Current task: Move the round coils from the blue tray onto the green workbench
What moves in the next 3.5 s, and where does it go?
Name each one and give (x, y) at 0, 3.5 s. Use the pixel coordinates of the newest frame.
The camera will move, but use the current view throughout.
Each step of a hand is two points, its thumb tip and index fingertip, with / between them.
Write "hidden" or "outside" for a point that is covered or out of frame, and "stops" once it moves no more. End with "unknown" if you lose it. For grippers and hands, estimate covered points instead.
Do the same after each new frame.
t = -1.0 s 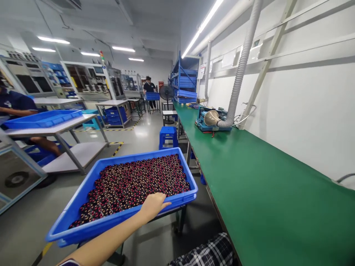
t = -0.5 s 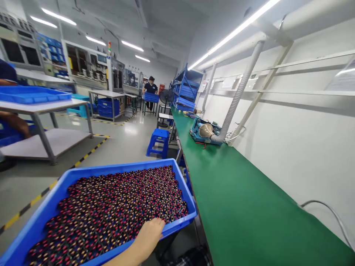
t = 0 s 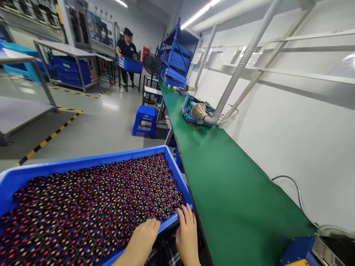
blue tray of round coils: (92, 211) (211, 208)
left hand: (148, 229)/(158, 227) outside
right hand: (186, 228)/(178, 210) outside

